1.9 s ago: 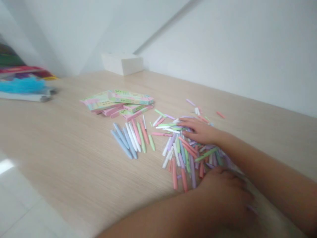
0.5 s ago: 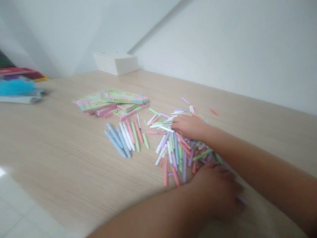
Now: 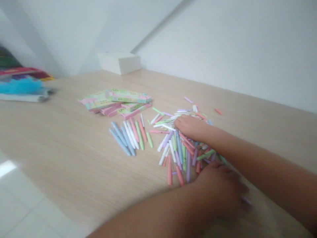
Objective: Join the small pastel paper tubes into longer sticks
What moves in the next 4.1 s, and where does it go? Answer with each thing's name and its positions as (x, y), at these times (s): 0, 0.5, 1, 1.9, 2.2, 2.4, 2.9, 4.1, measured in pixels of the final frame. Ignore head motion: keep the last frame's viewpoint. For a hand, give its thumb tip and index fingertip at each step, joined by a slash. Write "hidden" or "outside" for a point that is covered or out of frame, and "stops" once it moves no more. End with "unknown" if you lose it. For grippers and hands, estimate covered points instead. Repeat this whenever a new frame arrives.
pink tube: (158, 132) (156, 131) (183, 110) (238, 194) (240, 194) (243, 192) hidden hidden
lavender tube: (247, 201) (246, 200) (248, 203) (250, 195) (240, 185) (233, 179) (221, 169) (221, 169)
left hand: (253, 205)/(241, 194) (251, 200)/(253, 180) (253, 204)/(247, 189) (236, 187)/(230, 182) (229, 178)/(223, 174) (252, 204)/(241, 193) (243, 197)/(239, 187) (248, 210)/(239, 200)
right hand: (179, 127)/(177, 127) (161, 129)/(164, 129) (183, 116)/(185, 126) (255, 211)/(249, 209) (256, 208)/(247, 203) (260, 209)/(247, 203) (251, 176)/(244, 172) (191, 111)/(192, 109)

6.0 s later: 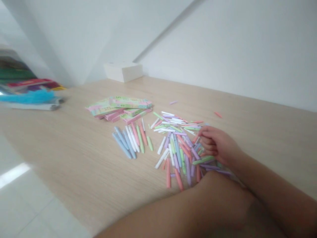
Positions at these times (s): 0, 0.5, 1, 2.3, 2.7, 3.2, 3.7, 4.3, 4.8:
pink tube: hidden hidden hidden (268, 231) (266, 232) (266, 232) (265, 231) (247, 196) (259, 200)
left hand: (253, 209)/(247, 204) (247, 206)/(248, 196) (246, 202)/(259, 187) (267, 228)/(261, 208) (268, 227)/(265, 211) unknown
right hand: (200, 133)/(199, 135) (176, 124)/(174, 123) (175, 122)/(175, 122) (192, 140)/(189, 138) (186, 141)/(182, 141) (191, 142)/(186, 138) (192, 139)/(194, 141) (276, 197)/(276, 202) (259, 207)/(247, 200)

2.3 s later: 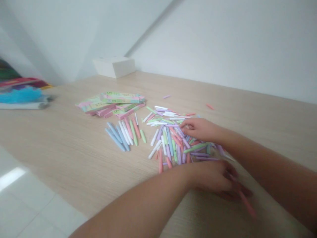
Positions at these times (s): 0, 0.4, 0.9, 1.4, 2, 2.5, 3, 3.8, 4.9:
pink tube: (247, 203) (245, 203) (244, 203) (244, 203) (231, 176) (240, 178) (238, 181) (240, 182) (242, 183)
thin pink tube with white tip: hidden hidden hidden hidden hidden hidden (251, 182) (263, 180) (256, 188)
right hand: (183, 130)/(181, 129) (178, 132)/(175, 132) (183, 133)/(178, 130) (184, 130)/(186, 132) (255, 175)/(255, 179) (240, 184)/(232, 180) (260, 200)/(242, 176) (261, 181)/(250, 177) (265, 187)/(237, 167)

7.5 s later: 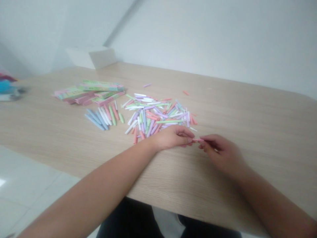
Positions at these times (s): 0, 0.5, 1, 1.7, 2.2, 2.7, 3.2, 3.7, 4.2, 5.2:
left hand: (194, 142)/(194, 139) (193, 144)/(194, 139) (194, 142)/(195, 141) (194, 140)/(193, 143) (194, 139)/(191, 144) (195, 140)/(191, 146) (194, 141)/(191, 146) (194, 141)/(191, 146) (193, 139)/(191, 145) (189, 125)/(190, 136)
right hand: (200, 142)/(199, 140) (201, 143)/(199, 141) (200, 143)/(199, 141) (200, 144)/(199, 142) (200, 144)/(199, 142) (200, 144)/(198, 143) (197, 143)/(196, 143) (197, 144)/(196, 145) (198, 145)/(196, 147) (198, 139)/(199, 141)

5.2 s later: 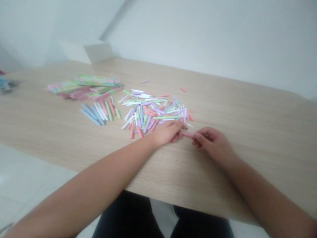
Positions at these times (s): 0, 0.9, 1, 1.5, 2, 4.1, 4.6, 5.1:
thin pink tube with white tip: (197, 136) (216, 121) (216, 121) (213, 123) (203, 131) (193, 132) (194, 131) (198, 130)
left hand: (185, 121)/(186, 131) (204, 151)/(204, 142) (213, 155)/(212, 142) (211, 150)/(209, 150) (188, 118)/(187, 123) unknown
right hand: (194, 134)/(194, 136) (216, 119)/(215, 124) (217, 119)/(216, 124) (214, 120)/(213, 125) (203, 128)/(202, 133) (193, 135)/(195, 139) (194, 135)/(196, 139) (198, 133)/(202, 138)

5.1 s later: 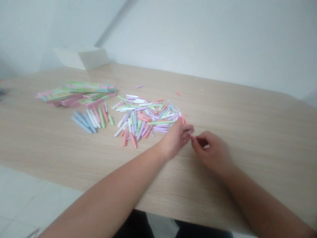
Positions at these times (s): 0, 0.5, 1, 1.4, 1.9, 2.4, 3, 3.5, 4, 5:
pink tube: hidden hidden hidden hidden (182, 140) (189, 135) (193, 136) (192, 137) hidden hidden
thin pink tube with white tip: (191, 136) (193, 134) (195, 133) (198, 132) (202, 134) (201, 135) (200, 135) hidden hidden hidden
left hand: (182, 116)/(196, 125) (182, 116)/(193, 123) (187, 116)/(195, 123) (191, 122)/(199, 132) (184, 141)/(178, 140) (188, 135)/(184, 137) (193, 136)/(191, 139) (188, 138)/(196, 135) (185, 143)/(187, 145) (186, 143)/(184, 143)
right hand: (192, 139)/(196, 143) (195, 137)/(199, 142) (196, 135)/(199, 138) (197, 134)/(197, 133) (199, 134)/(198, 133) (198, 135)/(196, 134) (197, 136)/(203, 130) (200, 132)/(200, 132) (197, 134)/(197, 133) (184, 121)/(184, 120)

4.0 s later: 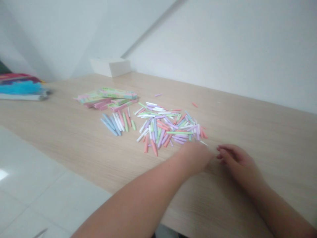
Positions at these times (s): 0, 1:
right hand: (220, 149)/(219, 149) (202, 133)/(201, 132)

